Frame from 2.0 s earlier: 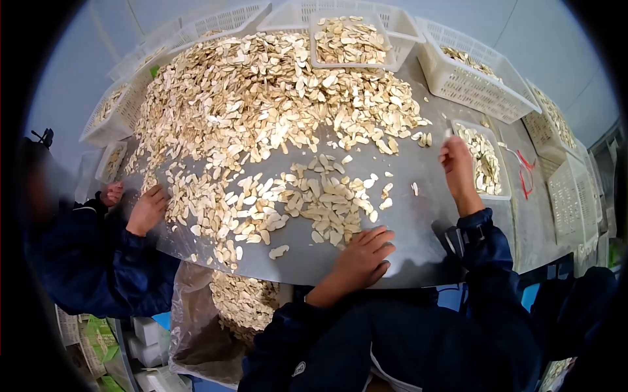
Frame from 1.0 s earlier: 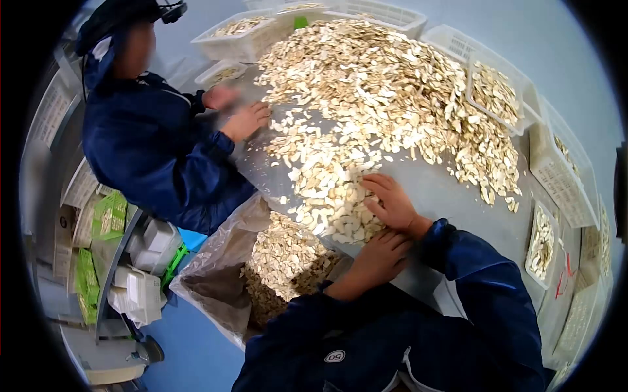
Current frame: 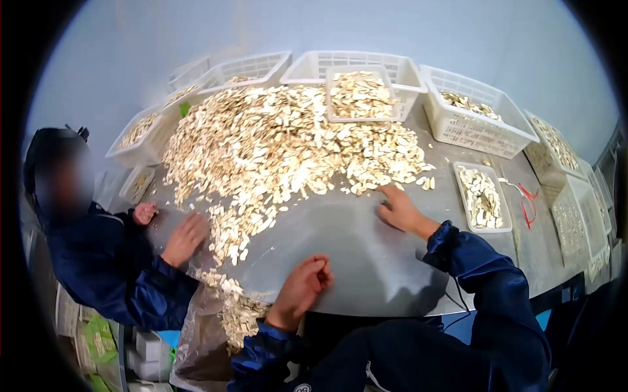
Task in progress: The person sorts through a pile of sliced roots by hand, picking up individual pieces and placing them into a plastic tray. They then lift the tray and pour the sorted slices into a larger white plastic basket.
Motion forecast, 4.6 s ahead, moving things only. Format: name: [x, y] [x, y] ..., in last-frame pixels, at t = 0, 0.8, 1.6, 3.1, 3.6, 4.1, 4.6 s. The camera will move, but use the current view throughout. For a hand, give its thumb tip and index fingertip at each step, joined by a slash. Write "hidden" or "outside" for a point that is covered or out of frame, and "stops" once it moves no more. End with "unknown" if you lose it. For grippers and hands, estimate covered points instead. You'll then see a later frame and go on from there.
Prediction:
clear plastic tray of yellowish root slices: [361, 95] [360, 94] [346, 124] [221, 189] [207, 241] [221, 202] [269, 106]
left hand: [319, 261]/[326, 259] [339, 198]/[342, 196] [322, 191]/[321, 188] [185, 231]/[192, 231] [171, 290]/[174, 286] [149, 230]/[166, 220] [249, 125]/[257, 126]
right hand: [381, 208]/[379, 190] [390, 111]/[390, 117] [383, 146]/[379, 154] [256, 99]/[264, 92] [292, 140]/[294, 127] [308, 111]/[309, 98] [316, 99]/[323, 94]

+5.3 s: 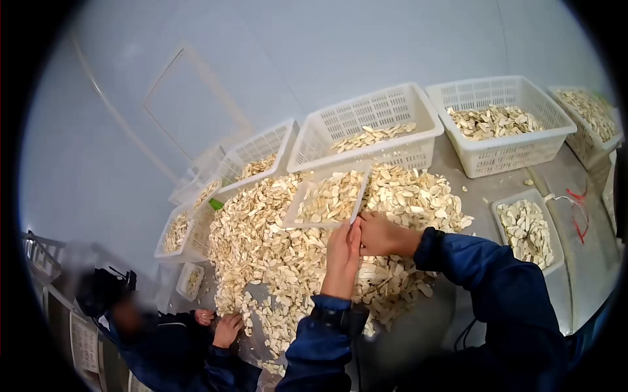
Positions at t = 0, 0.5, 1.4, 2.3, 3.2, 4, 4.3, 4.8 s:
small handful of root slices: hidden hidden [425, 295] [432, 330] hidden hidden hidden [421, 328]
left hand: [345, 222]/[350, 218] [350, 239]/[360, 232] [394, 355]/[401, 353] [369, 324]/[367, 314] [367, 313]/[376, 309] [343, 310]/[333, 301] [361, 335]/[364, 330] [373, 352]/[370, 350]
right hand: [356, 250]/[357, 234] [396, 280]/[388, 255] [432, 302]/[442, 292] [429, 334]/[420, 333] [435, 323]/[428, 325] [434, 322]/[428, 323] [433, 323]/[426, 324] [417, 327]/[410, 331]

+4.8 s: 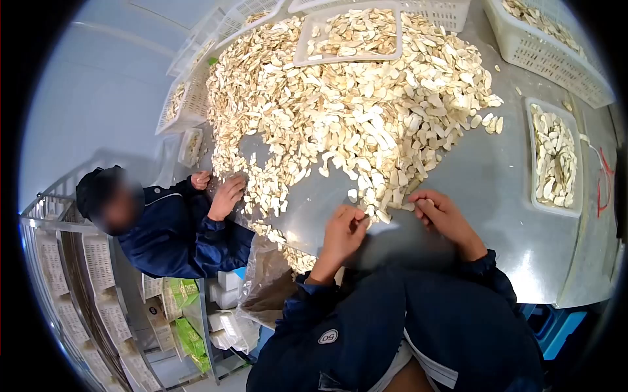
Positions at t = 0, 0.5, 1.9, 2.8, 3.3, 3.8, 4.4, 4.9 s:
small handful of root slices: [424, 204] [427, 205] [422, 209] [421, 221] [419, 221] hidden hidden hidden
left hand: [364, 220]/[361, 216] [343, 208]/[340, 201] [359, 212]/[356, 201] [343, 205]/[343, 198] [371, 203]/[365, 195] [340, 205]/[337, 200] [343, 211]/[342, 207] [361, 190]/[359, 178]
right hand: [420, 201]/[411, 203] [419, 207]/[411, 204] [418, 209]/[408, 208] [415, 214]/[404, 212] stops

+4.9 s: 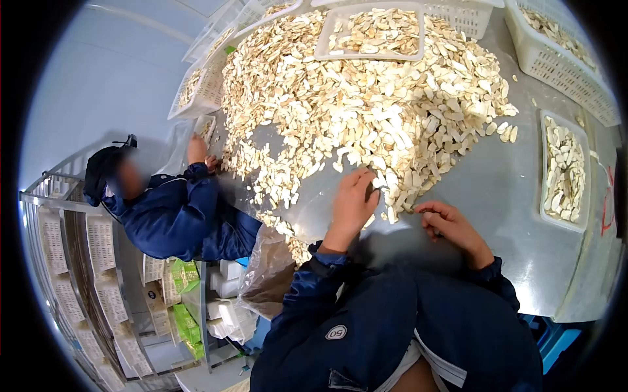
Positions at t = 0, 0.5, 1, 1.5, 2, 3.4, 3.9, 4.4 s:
left hand: [374, 188]/[373, 176] [361, 187]/[364, 181] [366, 173]/[358, 168] [375, 170]/[369, 164] [372, 174]/[369, 172] [361, 159]/[357, 151] [373, 159]/[365, 151] [367, 169]/[368, 157]
right hand: [426, 216]/[415, 214] [427, 214]/[416, 211] [429, 213]/[416, 213] [429, 212]/[416, 211] [428, 211]/[417, 209] [430, 210]/[417, 210] [431, 205]/[419, 211] [441, 197]/[436, 195]

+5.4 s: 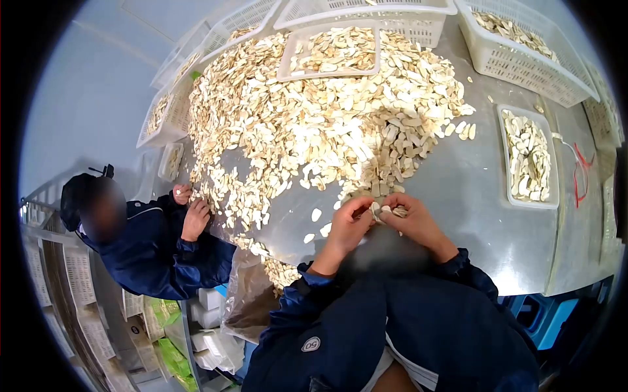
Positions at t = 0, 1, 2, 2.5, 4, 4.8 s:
small handful of root slices: [392, 211] [399, 217] [395, 213] [398, 210] [401, 213] [522, 165]
left hand: [370, 212]/[374, 201] [380, 208]/[381, 197] [380, 205]/[377, 192] [382, 202]/[379, 194] [387, 207]/[382, 198] [367, 226]/[366, 219]
right hand: [382, 213]/[382, 209] [395, 209]/[388, 211] [392, 212]/[385, 207] [395, 206]/[388, 209] [388, 220]/[385, 212] [515, 164]/[522, 149]

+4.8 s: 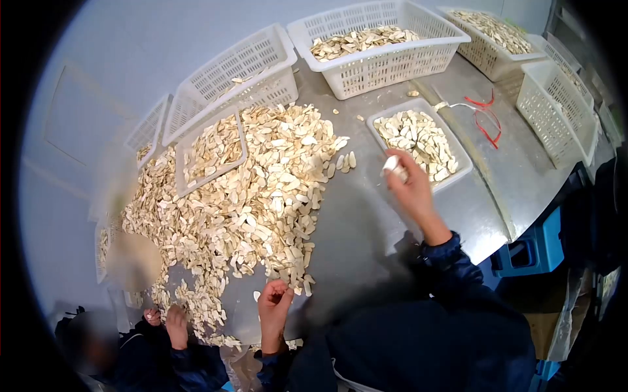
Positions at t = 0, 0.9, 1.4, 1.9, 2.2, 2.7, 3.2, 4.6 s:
left hand: [291, 290]/[287, 284] [252, 301]/[247, 297] [234, 286]/[231, 282] [235, 291]/[227, 282] [235, 291]/[228, 284] [253, 283]/[247, 276] [233, 265]/[231, 264] [245, 277]/[245, 273]
right hand: [387, 171]/[388, 154] [303, 276]/[295, 265] [295, 287]/[284, 277] [290, 292]/[283, 285] [294, 287]/[288, 281] [299, 271]/[290, 271] [303, 268]/[296, 274] [297, 267]/[290, 269]

